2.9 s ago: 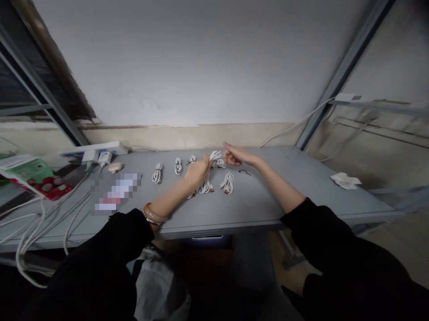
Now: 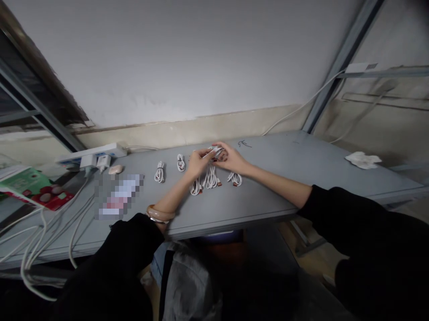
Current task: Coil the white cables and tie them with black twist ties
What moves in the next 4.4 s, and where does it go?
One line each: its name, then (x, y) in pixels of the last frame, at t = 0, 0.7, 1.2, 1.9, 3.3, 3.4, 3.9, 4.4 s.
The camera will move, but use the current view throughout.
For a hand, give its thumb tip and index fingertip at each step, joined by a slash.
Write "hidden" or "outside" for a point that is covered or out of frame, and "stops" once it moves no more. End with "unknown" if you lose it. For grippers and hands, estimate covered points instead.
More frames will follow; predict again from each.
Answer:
right hand: (212, 162)/(212, 147) (215, 159)/(215, 152) (215, 157)/(216, 156) (215, 157)/(214, 157) (216, 156)/(216, 156) (216, 157)/(216, 157) (216, 159)/(214, 160) (216, 156)/(215, 157)

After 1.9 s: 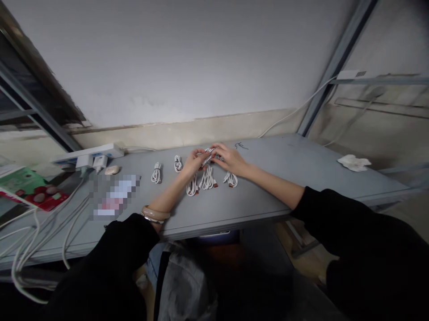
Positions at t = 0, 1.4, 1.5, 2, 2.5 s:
left hand: (213, 151)/(205, 153) (210, 150)/(212, 154) (210, 150)/(211, 156) (212, 152)/(213, 159) (210, 152)/(215, 156)

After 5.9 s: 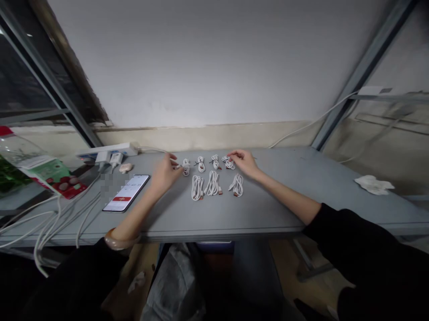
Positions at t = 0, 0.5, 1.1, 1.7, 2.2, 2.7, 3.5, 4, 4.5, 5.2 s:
coiled white cable: (202, 177) (171, 185) (182, 183) stops
coiled white cable: (197, 187) (197, 187) (197, 187) (197, 187) (197, 187) (197, 187) (199, 187) (201, 158) (214, 161) (199, 154)
small tied white cable: (165, 172) (165, 172) (168, 171) (170, 169) (172, 168) stops
left hand: (182, 167)/(179, 161) (176, 177)/(171, 179) (180, 175)/(174, 179) (174, 168)/(174, 166) (191, 161)/(189, 163) (207, 182)/(203, 177) (204, 177)/(203, 178) (207, 153)/(208, 148) (223, 164)/(215, 149) (214, 152)/(215, 163)
right hand: (230, 155)/(227, 156) (229, 159)/(225, 161) (227, 161)/(223, 162) (227, 157)/(224, 159) (227, 158)/(223, 159) (225, 159)/(222, 161) (223, 163)/(221, 164) (220, 164)/(217, 159) (216, 171)/(215, 161) (238, 154)/(234, 147)

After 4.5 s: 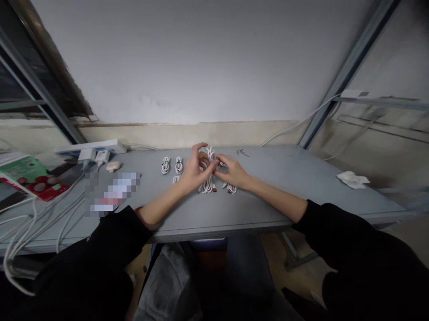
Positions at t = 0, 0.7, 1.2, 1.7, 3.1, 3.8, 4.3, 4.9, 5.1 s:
coiled white cable: (209, 158) (195, 151) (198, 154) (199, 155) (202, 157) (212, 159) (212, 157) (215, 160) (216, 161)
black twist tie: (239, 152) hidden hidden (236, 157) (235, 149) (216, 160) hidden hidden hidden
left hand: (217, 162)/(209, 147) (208, 150)/(210, 161) (209, 155)/(209, 166) (209, 156)/(209, 167) (208, 160)/(207, 167) (213, 155)/(213, 167) (217, 157)/(216, 166) (215, 164)/(218, 161) (216, 164)/(218, 160)
right hand: (210, 169)/(209, 159) (232, 152)/(228, 145) (242, 159)/(236, 155) (239, 162)/(233, 157) (239, 157)/(231, 146) (218, 164)/(209, 155) (216, 165)/(214, 148) (217, 158)/(220, 154) (217, 159)/(222, 156)

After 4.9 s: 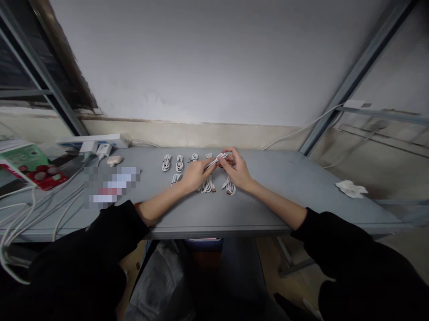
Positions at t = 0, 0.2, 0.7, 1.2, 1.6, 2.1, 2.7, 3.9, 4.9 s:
left hand: (216, 164)/(219, 162) (217, 165)/(219, 160) (220, 164)/(219, 157) (221, 165)/(216, 154) (221, 166)/(218, 155) (220, 166)/(215, 154) (220, 167)/(218, 161) (213, 159)/(213, 159) (215, 162)/(214, 162)
right hand: (218, 158)/(221, 155) (218, 159)/(223, 157) (218, 159)/(225, 156) (218, 161)/(223, 156) (220, 155)/(222, 160) (218, 156)/(219, 158) (217, 155)/(220, 161) (213, 159)/(212, 158) (218, 162)/(213, 155)

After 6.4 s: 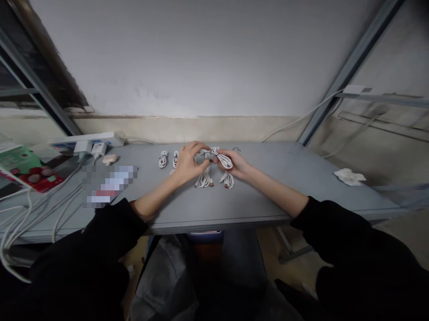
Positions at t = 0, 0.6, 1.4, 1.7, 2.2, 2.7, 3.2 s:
coiled white cable: (221, 158) (185, 174) (194, 179) stops
coiled white cable: (204, 178) (204, 178) (204, 178) (208, 176) (212, 159) (204, 155) (212, 159)
left hand: (207, 158)/(211, 152) (176, 138)/(179, 138) (190, 148)/(194, 147) (194, 151)/(197, 150) (204, 154)/(203, 142) (208, 165)/(207, 167) (209, 167)/(207, 170)
right hand: (215, 151)/(214, 153) (189, 167)/(189, 162) (202, 163)/(205, 163) (205, 170)/(207, 168) (205, 152)/(208, 147) (201, 157)/(199, 150) (208, 156)/(204, 157)

